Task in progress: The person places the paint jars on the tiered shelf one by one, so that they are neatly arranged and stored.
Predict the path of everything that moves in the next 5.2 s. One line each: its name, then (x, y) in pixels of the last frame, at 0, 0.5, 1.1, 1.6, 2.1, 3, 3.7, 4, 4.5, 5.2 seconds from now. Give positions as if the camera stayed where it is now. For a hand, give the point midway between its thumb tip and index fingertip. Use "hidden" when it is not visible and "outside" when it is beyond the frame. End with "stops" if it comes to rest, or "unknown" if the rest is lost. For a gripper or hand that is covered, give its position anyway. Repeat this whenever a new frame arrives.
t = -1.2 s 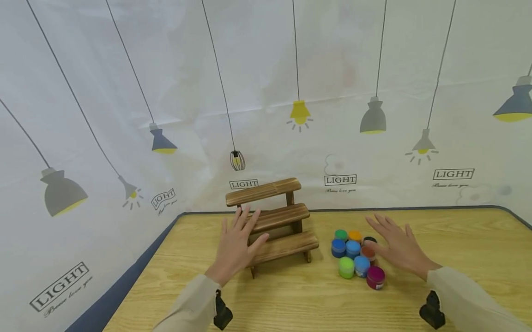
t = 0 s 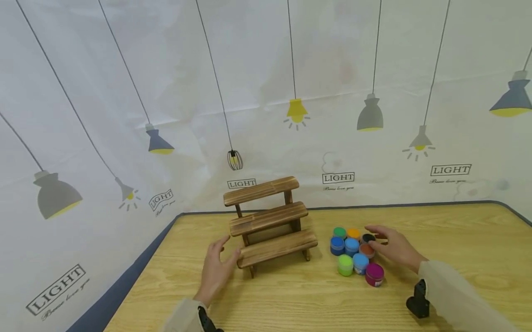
black paint jar: (368, 239) (368, 239) (369, 240) (369, 239) (372, 240) (373, 226) (325, 218) (296, 218) (258, 208) (239, 194)
left hand: (237, 237) (243, 242) (247, 243) stops
right hand: (363, 232) (361, 232) (363, 235) (364, 236) (367, 237) (366, 221) (321, 215) (293, 215) (256, 205) (237, 190)

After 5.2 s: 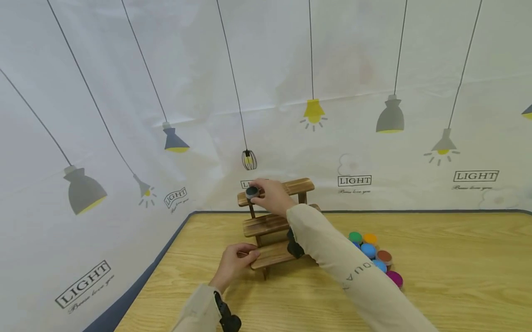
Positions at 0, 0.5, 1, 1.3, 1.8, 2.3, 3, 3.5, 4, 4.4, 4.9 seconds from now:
right hand: (251, 190) (253, 190) (252, 190) (251, 190) (253, 190) (263, 179) (322, 196) (360, 219) (382, 250) (382, 265) (383, 270)

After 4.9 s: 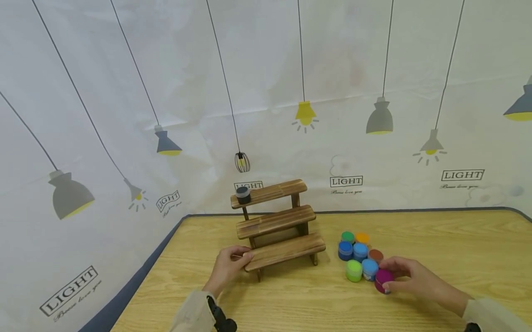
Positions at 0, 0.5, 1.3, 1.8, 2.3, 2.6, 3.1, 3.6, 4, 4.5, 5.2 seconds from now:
magenta paint jar: (383, 280) (386, 281) (399, 271) (398, 258) (389, 249) (390, 249) (393, 246) (396, 229) (379, 221) (342, 210) (293, 201)
right hand: (374, 269) (376, 271) (389, 262) (388, 250) (381, 242) (382, 243) (384, 240) (389, 223) (373, 215) (337, 205) (291, 197)

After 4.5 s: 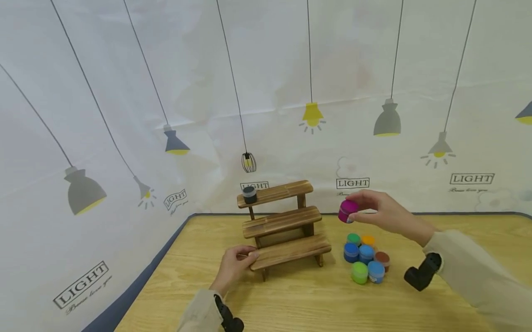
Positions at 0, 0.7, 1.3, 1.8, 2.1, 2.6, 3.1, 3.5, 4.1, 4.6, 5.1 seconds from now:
magenta paint jar: (348, 211) (299, 201) (284, 187) (275, 187) stops
right hand: (343, 206) (297, 197) (282, 182) (275, 183) (272, 184) (273, 186) (273, 186) (275, 186) (284, 184) (307, 195) (341, 211)

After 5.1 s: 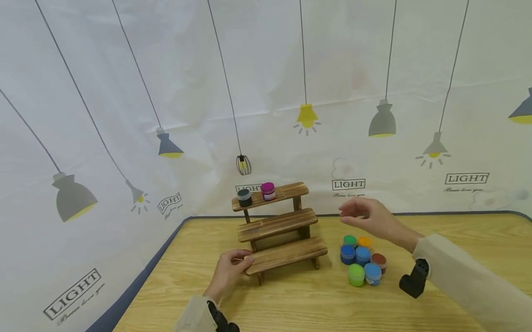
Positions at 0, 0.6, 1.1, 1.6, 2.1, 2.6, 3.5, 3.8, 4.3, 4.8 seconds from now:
red-brown paint jar: (378, 262) (378, 262) (378, 262) (379, 261) (379, 260) (383, 259) (387, 257) (386, 251) (364, 245) (324, 202)
right hand: (337, 213) (368, 238) (372, 250) (370, 253) (370, 255) (374, 253) (377, 249) (377, 243) (357, 235) (320, 199)

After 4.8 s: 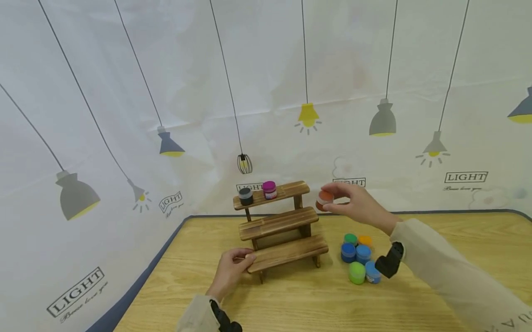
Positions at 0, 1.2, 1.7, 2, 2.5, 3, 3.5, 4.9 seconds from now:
red-brown paint jar: (325, 200) (291, 185) stops
right hand: (321, 198) (289, 181) (290, 182) (290, 182) (302, 181) (317, 195) (350, 220) (361, 237)

